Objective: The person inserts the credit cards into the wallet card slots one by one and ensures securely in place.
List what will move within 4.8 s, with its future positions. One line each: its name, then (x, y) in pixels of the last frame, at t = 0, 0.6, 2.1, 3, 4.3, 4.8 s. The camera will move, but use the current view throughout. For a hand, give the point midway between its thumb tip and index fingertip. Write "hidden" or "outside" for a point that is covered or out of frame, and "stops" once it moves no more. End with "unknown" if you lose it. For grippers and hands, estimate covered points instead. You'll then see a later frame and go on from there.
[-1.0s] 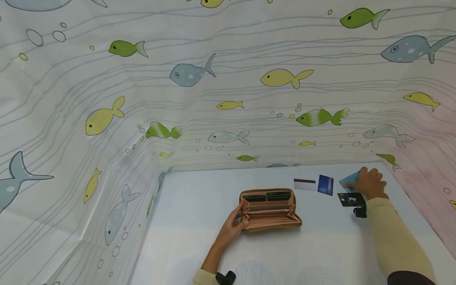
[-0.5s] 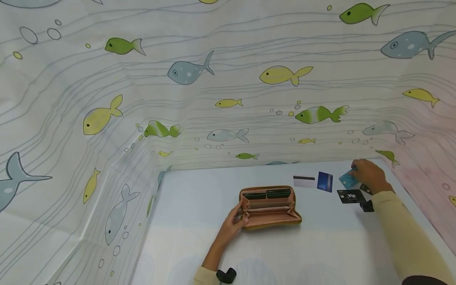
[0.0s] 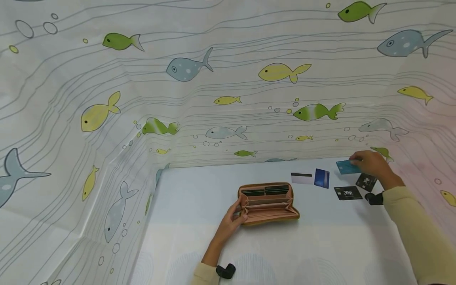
teal credit card: (348, 167) (335, 166) (273, 175) (256, 181) (253, 186) (255, 185)
right hand: (350, 161) (338, 163) (274, 172) (257, 178) (253, 182) (255, 181)

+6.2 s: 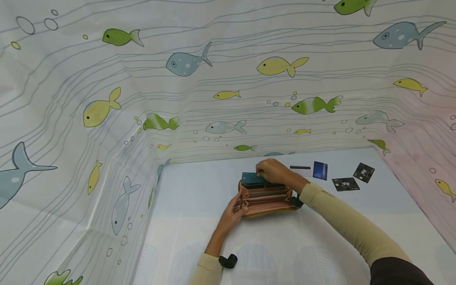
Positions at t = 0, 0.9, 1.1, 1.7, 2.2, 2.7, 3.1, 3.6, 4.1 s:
right hand: (254, 176) (254, 180) (254, 180) (254, 181) (253, 181) (253, 181) (254, 180) (277, 171) (310, 165)

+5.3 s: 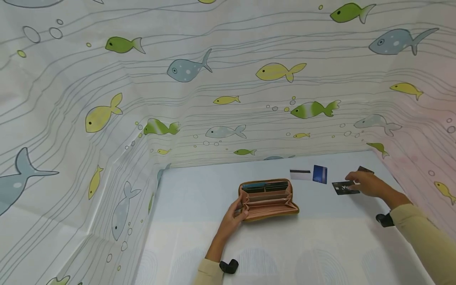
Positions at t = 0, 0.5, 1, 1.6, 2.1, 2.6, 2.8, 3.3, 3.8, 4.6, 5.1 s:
black VIP card: (346, 188) (344, 187) (345, 189) (348, 192) (349, 193) (349, 193) (349, 193) (349, 194) (342, 192) (334, 189) (323, 186)
right hand: (345, 186) (343, 188) (347, 191) (353, 197) (355, 194) (356, 193) (357, 192) (359, 195) (350, 193) (340, 190) (331, 187)

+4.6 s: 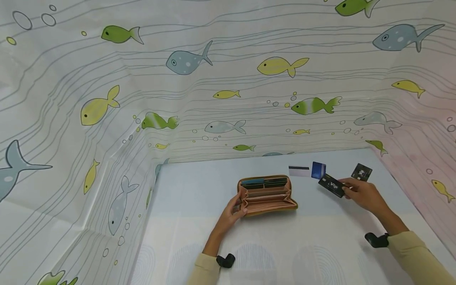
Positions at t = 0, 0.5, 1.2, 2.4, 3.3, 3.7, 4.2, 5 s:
black VIP card: (333, 186) (323, 183) (305, 182) (267, 192) (260, 199) (259, 200) (259, 204) (257, 209)
right hand: (339, 187) (330, 185) (312, 184) (274, 195) (265, 200) (264, 203) (264, 205) (261, 211)

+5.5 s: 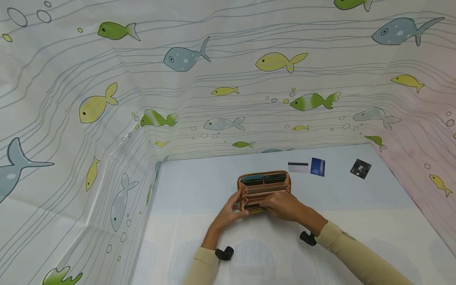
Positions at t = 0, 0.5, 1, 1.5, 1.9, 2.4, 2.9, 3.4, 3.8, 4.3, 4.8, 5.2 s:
right hand: (260, 210) (260, 209) (258, 206) (258, 206) (259, 206) (260, 206) (259, 205) (258, 205) (265, 197) (295, 181) (333, 176) (352, 175)

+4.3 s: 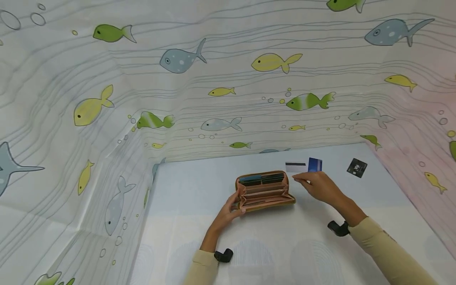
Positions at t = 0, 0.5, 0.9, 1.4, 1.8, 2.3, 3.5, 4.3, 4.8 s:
black VIP card: (357, 168) (357, 168) (357, 168) (357, 167) (356, 167) (357, 168) (354, 172) (359, 181) hidden
right hand: (292, 181) (330, 175) (349, 174) (355, 172) (356, 172) (349, 170) (354, 174) (363, 174) unknown

